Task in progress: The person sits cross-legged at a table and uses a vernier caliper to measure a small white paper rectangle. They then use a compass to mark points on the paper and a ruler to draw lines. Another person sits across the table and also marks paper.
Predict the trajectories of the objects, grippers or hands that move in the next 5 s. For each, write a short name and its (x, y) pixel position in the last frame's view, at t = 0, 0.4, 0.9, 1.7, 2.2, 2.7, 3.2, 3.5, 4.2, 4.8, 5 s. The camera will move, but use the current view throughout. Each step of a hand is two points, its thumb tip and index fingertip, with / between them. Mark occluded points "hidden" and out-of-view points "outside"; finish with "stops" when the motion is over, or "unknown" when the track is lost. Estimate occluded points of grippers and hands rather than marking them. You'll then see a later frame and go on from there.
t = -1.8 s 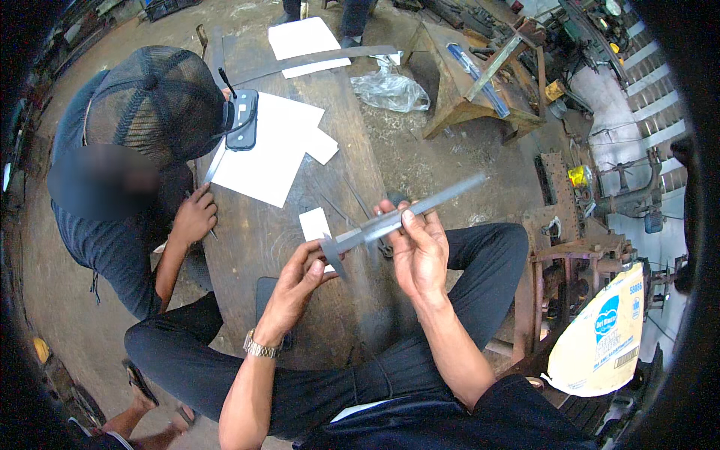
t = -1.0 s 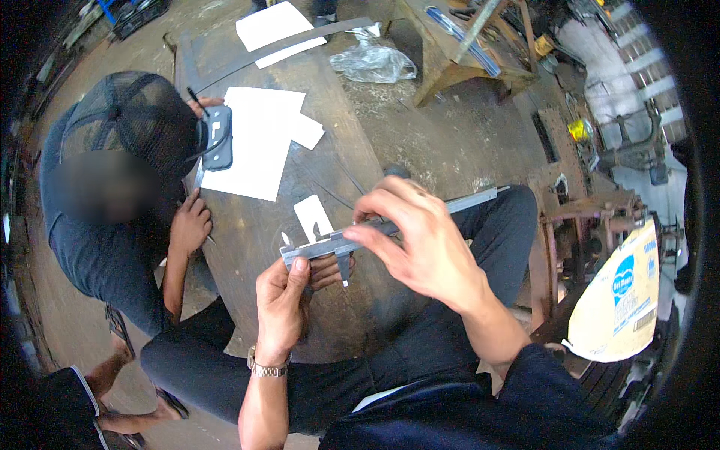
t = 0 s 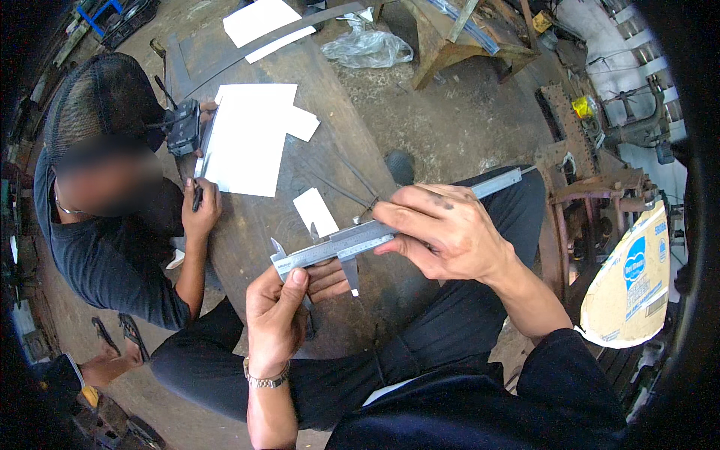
steel vernier caliper: (394, 225) (389, 237) (366, 267) (348, 287) (348, 298) (350, 299) (353, 302) stops
left hand: (296, 266)/(318, 250) (287, 288)/(314, 269) (265, 327)/(292, 290) (248, 350)/(269, 319) (246, 361)/(260, 325) (245, 361)/(256, 340) (245, 359)/(257, 339) (250, 362)/(263, 330) (250, 361)/(257, 341) stops
right hand: (386, 249)/(379, 214) (400, 257)/(396, 215) (380, 287)/(372, 239) (383, 292)/(365, 251) (382, 296)/(376, 260) (387, 295)/(380, 262) (391, 295)/(382, 262) (391, 294)/(383, 262) (405, 288)/(388, 267) stops

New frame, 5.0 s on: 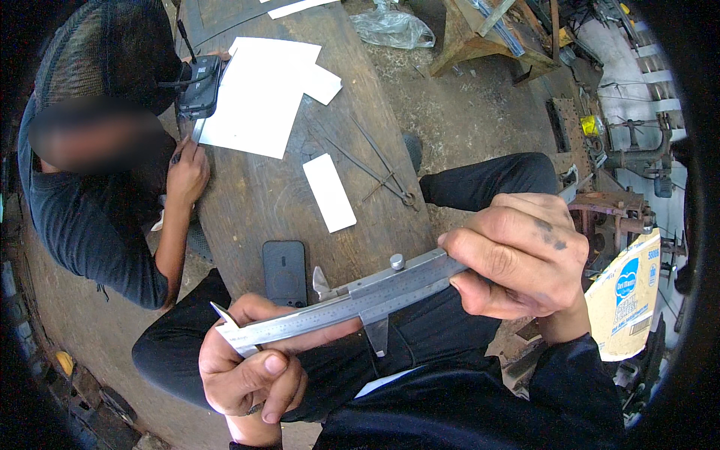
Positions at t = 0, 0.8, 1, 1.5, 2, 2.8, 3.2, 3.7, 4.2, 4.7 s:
steel vernier caliper: (406, 282) (409, 289) (410, 289) (410, 289) (409, 290) (416, 258) (411, 263) (426, 264) (406, 210) (387, 204)
left hand: (264, 351)/(270, 325) (269, 362)/(272, 328) (272, 369)/(283, 321) (270, 363)/(276, 331) (272, 366)/(286, 320) (287, 287)/(332, 258) (294, 285)/(331, 257) (352, 305)/(365, 268) (415, 313)/(423, 269) (385, 298)/(406, 266)
right hand: (453, 270)/(451, 240) (451, 278)/(453, 244) (460, 273)/(456, 246) (461, 274)/(457, 248) (460, 275)/(455, 246) (410, 256)/(403, 240) (397, 254)/(401, 241) (415, 262)/(417, 251) (415, 199)/(421, 168) (382, 205)/(381, 180)

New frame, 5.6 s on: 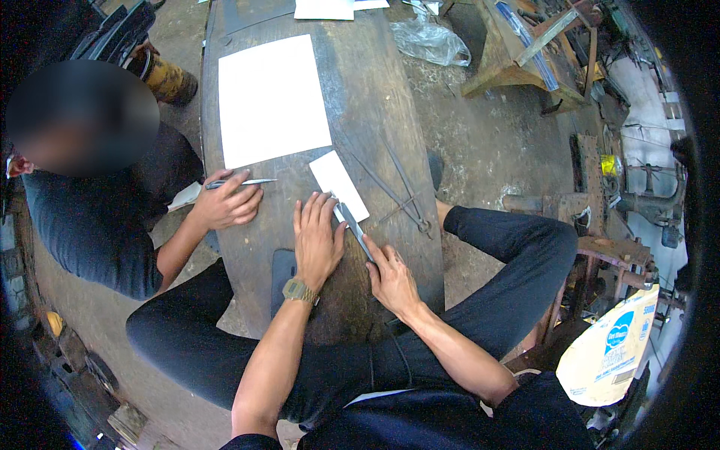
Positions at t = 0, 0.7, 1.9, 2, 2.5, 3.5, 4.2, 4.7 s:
right hand: (372, 264)/(367, 235) (376, 276)/(373, 247) (380, 281)/(376, 251) stops

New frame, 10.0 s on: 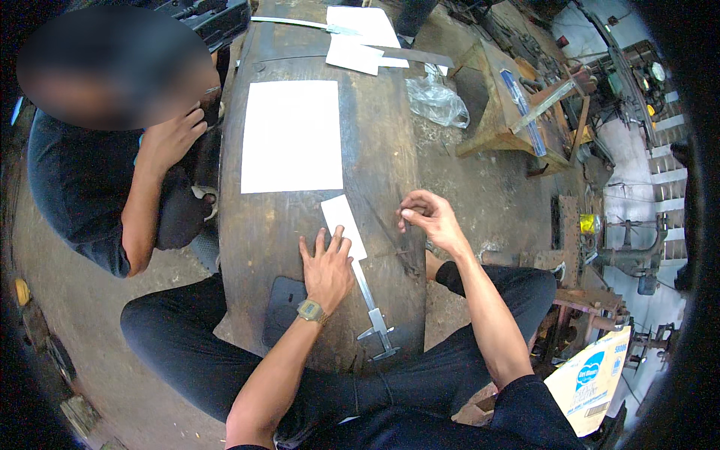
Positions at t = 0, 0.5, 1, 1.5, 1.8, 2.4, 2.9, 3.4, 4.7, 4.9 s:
dark metal divider compass: (398, 235) (440, 262) (425, 188) (392, 190) (393, 191) (391, 191) (392, 191) (392, 190) (376, 205) (382, 191)
left hand: (348, 261)/(344, 244) (348, 261)/(344, 245) (349, 260)/(345, 244) (351, 261)/(346, 244) (351, 262)/(346, 244) (350, 263)/(345, 244) (352, 263)/(346, 244) (352, 264)/(346, 245) (369, 241)/(357, 204) (383, 214)/(370, 176)
right hand: (405, 212)/(403, 207) (420, 237)/(412, 213) (399, 208)/(397, 206) (349, 206)/(358, 196) (350, 207)/(359, 198) (348, 208)/(356, 198) (349, 208)/(357, 199) (349, 209)/(357, 200) (350, 220)/(346, 210) (349, 215)/(347, 204)

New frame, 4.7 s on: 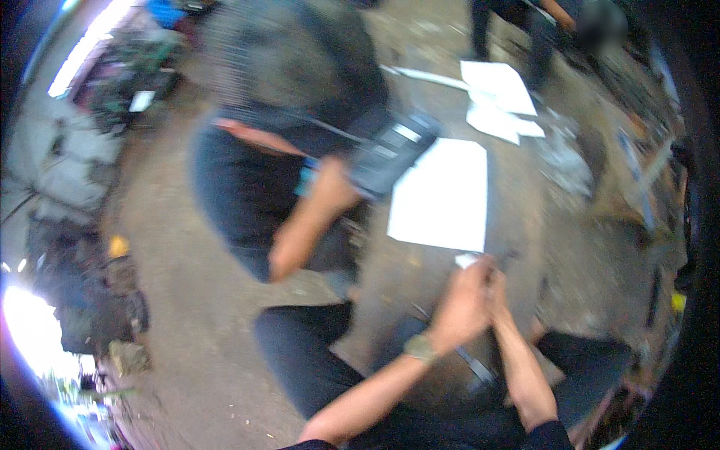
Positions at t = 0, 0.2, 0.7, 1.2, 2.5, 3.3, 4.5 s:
small white paper rectangle: (466, 262) (466, 262) (463, 299) (464, 306) (463, 281) stops
dark metal divider compass: (498, 264) (505, 253) (493, 238) hidden (471, 247) stops
left hand: (486, 295)/(483, 262) (503, 274)/(498, 239) (487, 248)/(495, 226) (482, 252)/(488, 232) (470, 246)/(476, 244) stops
right hand: (473, 274)/(471, 264) (473, 269)/(473, 259) (463, 260)/(464, 249) (457, 267)/(465, 249) (445, 292)/(441, 300) (442, 293)/(438, 302) (430, 297)/(433, 308)

